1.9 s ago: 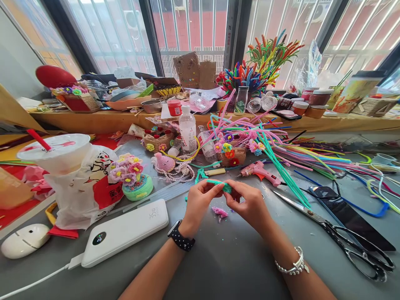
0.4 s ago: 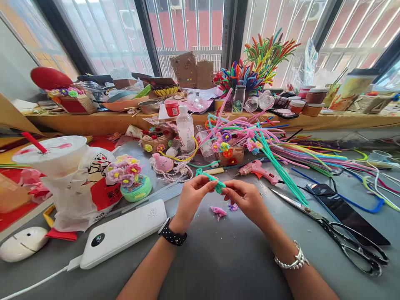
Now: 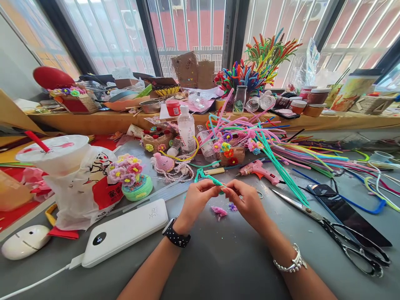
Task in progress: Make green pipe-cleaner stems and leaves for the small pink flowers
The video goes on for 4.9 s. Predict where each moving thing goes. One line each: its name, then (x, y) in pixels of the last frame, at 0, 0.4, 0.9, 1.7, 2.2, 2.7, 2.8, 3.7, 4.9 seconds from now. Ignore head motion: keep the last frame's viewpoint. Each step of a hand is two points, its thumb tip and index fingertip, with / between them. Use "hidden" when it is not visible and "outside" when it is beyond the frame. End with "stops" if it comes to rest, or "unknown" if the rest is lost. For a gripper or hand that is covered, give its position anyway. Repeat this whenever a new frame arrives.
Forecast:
small green pipe-cleaner leaf: (221, 187) (221, 190) (219, 190) (221, 184) (218, 184) (223, 169) (242, 161) (205, 183) (205, 183)
left hand: (224, 187)/(226, 188) (225, 188)/(225, 194) (225, 194)/(227, 193) (217, 181)/(221, 180) (212, 179)/(219, 181) (187, 165)/(192, 162) (176, 163)/(179, 162) (225, 189)/(234, 186) (217, 180)/(215, 178)

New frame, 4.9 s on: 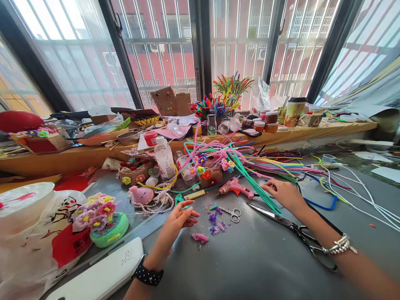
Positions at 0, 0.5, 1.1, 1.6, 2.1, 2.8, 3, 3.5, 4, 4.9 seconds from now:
green pipe cleaner: hidden (256, 189) (269, 177) (208, 189) (201, 189) (200, 190) (200, 190) (199, 191) (199, 195) (197, 197)
left hand: (195, 206)/(195, 203) (195, 207)/(195, 203) (190, 211)/(193, 200) (197, 212)/(201, 210) (204, 212)/(206, 217) (207, 215)/(204, 227) (206, 215)/(200, 230) (205, 216)/(211, 223) (207, 220)/(214, 224) (208, 227)/(211, 232)
right hand: (262, 186)/(266, 190) (250, 181)/(254, 181) (310, 183)/(310, 181) (216, 195)/(217, 198) (207, 196)/(207, 199) (206, 197)/(206, 199) (205, 198)/(205, 200) (204, 198)/(205, 203) (206, 201)/(206, 205) (203, 203)/(203, 207)

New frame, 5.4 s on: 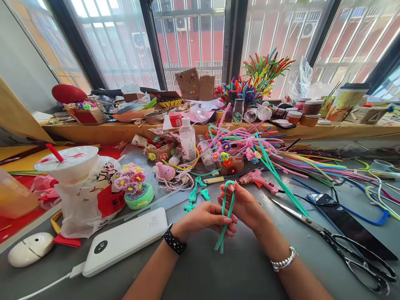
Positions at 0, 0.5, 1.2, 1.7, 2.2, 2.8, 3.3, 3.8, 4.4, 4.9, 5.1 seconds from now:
green pipe cleaner: (229, 183) (232, 180) (235, 181) (235, 181) (221, 165) (204, 163) (167, 165) (222, 170) (232, 179) (220, 169) (218, 169)
green pipe cleaner: hidden hidden hidden hidden (271, 169) (302, 155) (241, 182) (239, 168) (247, 172) stops
left hand: (232, 220)/(237, 224) (235, 221)/(239, 222) (235, 217)/(235, 225) (232, 211)/(233, 219) (221, 194)/(224, 193) (212, 186)/(211, 197) (196, 178)/(197, 179) (231, 201)/(232, 209) (236, 208)/(241, 225) (226, 196)/(228, 204) (226, 196)/(227, 205)
right hand: (235, 184)/(232, 190) (237, 180)/(233, 181) (239, 180)/(237, 179) (239, 178)/(233, 180) (280, 176)/(277, 177) (312, 168)/(310, 165) (254, 186)/(248, 183) (247, 183)/(245, 184) (253, 179)/(252, 180) stops

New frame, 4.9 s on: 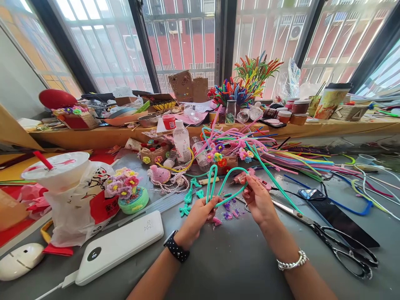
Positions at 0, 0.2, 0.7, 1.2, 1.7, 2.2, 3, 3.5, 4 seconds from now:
green pipe cleaner: (213, 170) (212, 169) (222, 175) (217, 171) (217, 173) (207, 169) (210, 172) (221, 180) (206, 168)
green pipe cleaner: (241, 170) (240, 170) (244, 172) (250, 172) (258, 181) (248, 195) (245, 196) (246, 196) (240, 189)
left hand: (220, 196)/(222, 203) (220, 196)/(221, 205) (225, 200)/(220, 212) (224, 199)/(226, 203) (224, 203)/(224, 211) (221, 202)/(224, 199) (222, 204)/(222, 200) (222, 203)/(220, 204) (217, 198)/(217, 200)
right hand: (248, 178)/(247, 178) (247, 177)/(245, 179) (223, 197)/(221, 195) (227, 193)/(227, 195) (238, 186)/(235, 189) (253, 177)/(249, 187) (251, 178)/(243, 181) (259, 177)/(255, 192) (254, 178)/(251, 178)

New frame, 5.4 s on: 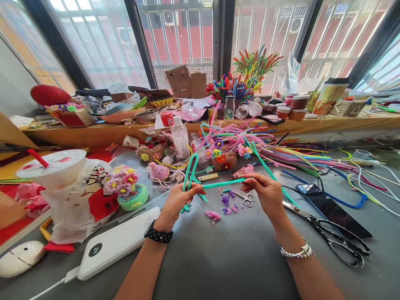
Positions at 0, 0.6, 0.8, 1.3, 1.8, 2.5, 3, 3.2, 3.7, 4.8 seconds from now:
green pipe cleaner: (193, 162) (184, 160) (182, 159) (173, 159) (159, 162) (157, 165) (166, 164) (171, 164) (194, 178) (172, 163)
green pipe cleaner: (228, 182) (218, 175) (221, 178) (218, 170) (205, 161) (204, 161) (216, 167) (220, 166) (239, 183) (223, 171)
large black-handled scissors: (313, 221) (313, 221) (313, 221) (293, 201) (264, 172) (228, 206) (237, 198) (252, 184) (261, 182) (259, 183)
left hand: (203, 187)/(203, 191) (196, 181)/(195, 183) (196, 180)/(195, 182) (194, 179)/(193, 177) (184, 175)/(185, 179) (187, 176)/(188, 177) (193, 179)/(193, 178) (195, 179)/(194, 180) (211, 193)/(211, 197) (195, 180)/(195, 182)
right hand: (247, 179)/(244, 176) (304, 206)/(304, 204) (336, 240)/(327, 229) unknown

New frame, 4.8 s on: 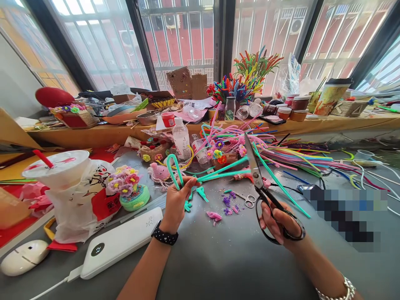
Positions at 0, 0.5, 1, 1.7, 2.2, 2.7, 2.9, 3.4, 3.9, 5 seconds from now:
green pipe cleaner: (173, 163) (190, 158) (196, 160) (211, 165) (230, 176) (241, 172) (242, 181) (240, 177) (230, 173) (233, 173)
green pipe cleaner: (224, 172) (217, 184) stops
large black-handled scissors: (259, 182) (258, 182) (244, 198) (233, 205) (246, 197) (259, 186) (257, 191) (259, 187) (264, 186) (313, 228)
left hand: (196, 180)/(196, 182) (191, 176)/(190, 172) (197, 179)/(207, 177) (203, 184)/(206, 193) (212, 193)/(220, 192) (213, 195)/(222, 190) (217, 199)/(226, 194) (213, 196)/(222, 195) (211, 191)/(215, 191) (209, 188)/(212, 191)
right hand: (273, 209)/(267, 218) (263, 212)/(254, 204) (266, 242)/(250, 232) (269, 248)/(244, 249) (283, 237)/(254, 238) (298, 242)/(262, 225) (293, 246)/(259, 227) (289, 231)/(261, 225) (265, 214)/(269, 221) (246, 192)/(244, 188)

